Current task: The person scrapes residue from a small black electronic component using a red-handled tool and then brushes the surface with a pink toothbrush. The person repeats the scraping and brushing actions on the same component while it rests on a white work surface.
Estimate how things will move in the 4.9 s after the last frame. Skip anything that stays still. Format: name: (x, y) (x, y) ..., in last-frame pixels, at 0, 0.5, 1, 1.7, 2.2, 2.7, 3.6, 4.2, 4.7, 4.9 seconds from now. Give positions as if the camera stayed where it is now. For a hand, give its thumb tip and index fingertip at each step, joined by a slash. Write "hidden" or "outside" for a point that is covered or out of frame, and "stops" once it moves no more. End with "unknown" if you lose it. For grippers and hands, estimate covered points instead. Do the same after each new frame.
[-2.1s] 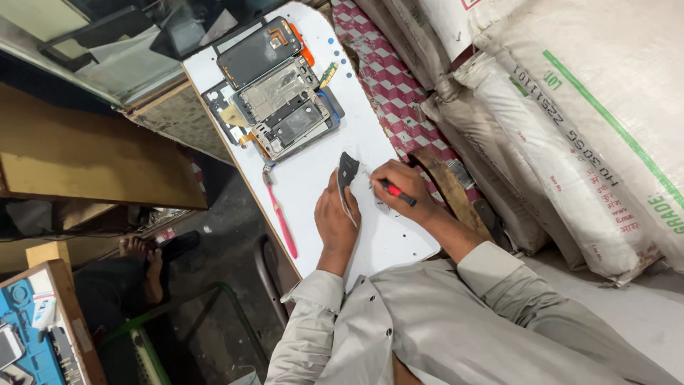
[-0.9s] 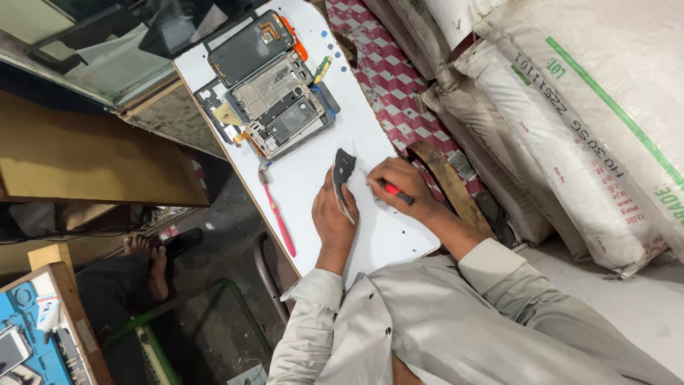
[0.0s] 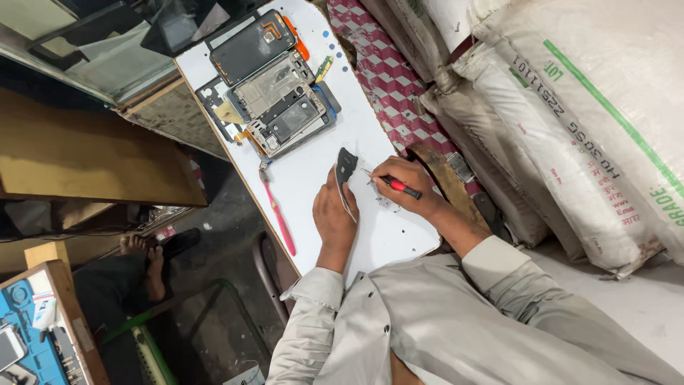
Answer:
clear phone back cover with black patch: (342, 178) (342, 178) (343, 178) (344, 181) (309, 213) (304, 255) (307, 269) (318, 271) (299, 253) (300, 233)
red and black screwdriver: (397, 185) (393, 188) (393, 189) (395, 186) (437, 173) (417, 206) (340, 222) (318, 242) (405, 205) (427, 185)
pink toothbrush: (278, 213) (278, 213) (278, 213) (278, 213) (278, 213) (278, 213) (278, 213) (298, 217) (383, 186) (404, 165)
left hand: (345, 185)/(333, 164) (344, 185)/(333, 164) (345, 185)/(333, 164) (347, 187)/(338, 167) (314, 219)/(327, 225) (302, 260)/(301, 250) (310, 268)/(294, 238) (324, 269)/(299, 240) (302, 251)/(296, 248) (299, 238)/(273, 230)
right hand: (374, 182)/(374, 177) (373, 185)/(371, 180) (373, 184)/(372, 180) (379, 177)/(380, 172) (417, 160)/(418, 151) (393, 198)/(391, 189) (321, 226)/(315, 210) (314, 242)/(299, 228) (391, 202)/(382, 184) (408, 183)/(398, 167)

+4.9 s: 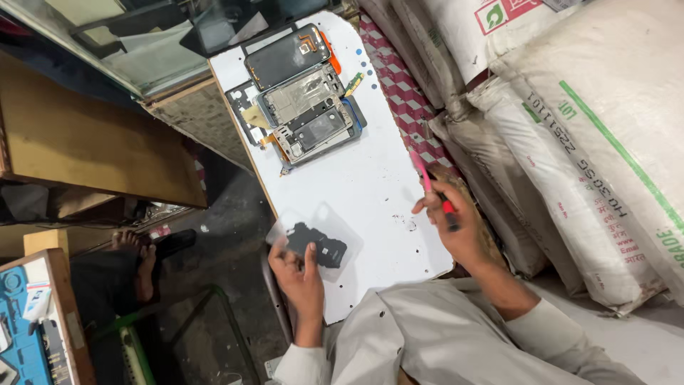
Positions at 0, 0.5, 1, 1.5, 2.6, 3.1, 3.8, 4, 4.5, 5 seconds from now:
clear phone back cover with black patch: (313, 243) (329, 241) stops
red and black screwdriver: (447, 205) (370, 209) (425, 219) (449, 198) (453, 173) (443, 156) (466, 191) (467, 205) (455, 177) (435, 167)
pink toothbrush: (426, 184) (366, 189) (416, 197) (440, 173) (442, 145) (438, 135) (455, 171) (450, 177) (443, 153) (421, 143)
left hand: (312, 247)/(285, 237) (326, 241)/(287, 229) (328, 240)/(289, 228) (326, 239)/(289, 227) (330, 238)/(295, 225) (330, 239)/(297, 225) (330, 239)/(299, 223) (329, 238)/(299, 222) (328, 240)/(314, 234) (327, 241)/(297, 223)
right hand: (428, 201)/(419, 185) (384, 200)/(362, 176) (425, 215)/(414, 206) (457, 198)/(442, 169) (452, 162)/(442, 137) (448, 154)/(436, 137) (469, 190)/(456, 171) (460, 195)/(454, 182) (455, 169)/(442, 157) (439, 157)/(427, 145)

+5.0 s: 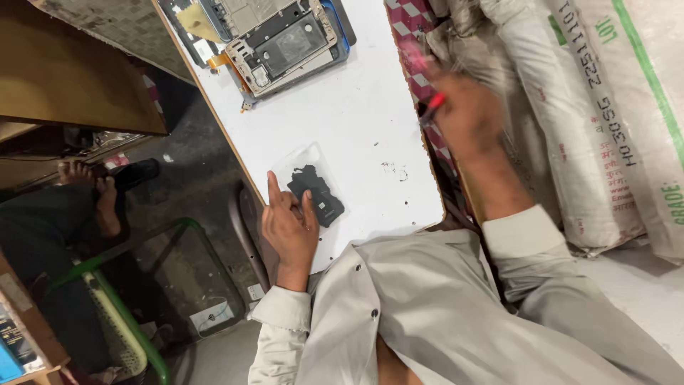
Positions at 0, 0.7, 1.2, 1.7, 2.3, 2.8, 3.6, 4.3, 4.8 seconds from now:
clear phone back cover with black patch: (313, 191) (314, 191) (316, 192) (316, 194) (324, 165) (332, 147) (336, 149) (345, 129) (348, 129)
red and black screwdriver: (436, 102) (378, 129) (410, 87) (481, 87) (404, 187) (413, 186) (414, 190) (432, 154) (399, 169)
pink toothbrush: (422, 68) (362, 95) (395, 43) (469, 49) (386, 160) (394, 154) (391, 161) (414, 125) (383, 138)
left hand: (304, 191)/(266, 173) (305, 191)/(268, 172) (306, 192)/(270, 174) (309, 191)/(283, 174) (311, 175)/(309, 160) (331, 163)/(340, 173) (334, 164)/(339, 166) (321, 166)/(289, 148) (333, 163)/(300, 132)
right hand: (443, 87)/(430, 71) (384, 118)/(365, 97) (409, 66)/(397, 41) (478, 67)/(469, 46) (393, 174)/(379, 159) (406, 171)/(396, 155) (409, 177)/(397, 160) (429, 139)/(417, 122) (402, 159)/(382, 139)

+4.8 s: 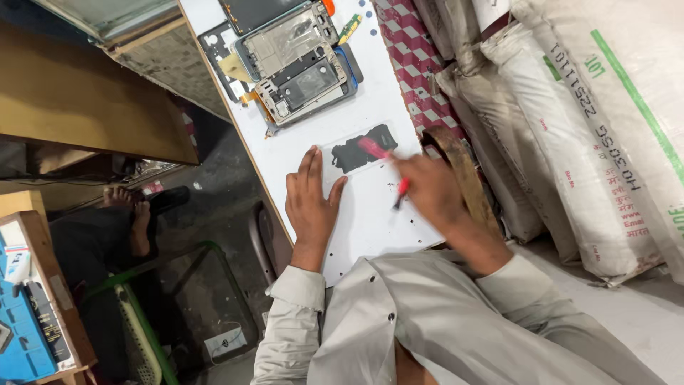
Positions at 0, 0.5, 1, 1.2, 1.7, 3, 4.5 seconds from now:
red and black screwdriver: (404, 185) (406, 172) (383, 173) (369, 185) (373, 189) (429, 194) (447, 171)
pink toothbrush: (389, 158) (394, 144) (369, 148) (354, 160) (351, 170) (412, 165) (429, 140)
left hand: (345, 180)/(317, 152) (347, 181)/(325, 158) (347, 179)/(302, 148) (350, 181)/(306, 148) stops
right hand: (406, 177)/(388, 159) (408, 164)/(393, 147) (380, 163)/(372, 146) (365, 172)/(354, 158) (367, 178)/(352, 165) (423, 177)/(416, 169) (441, 161)/(433, 144)

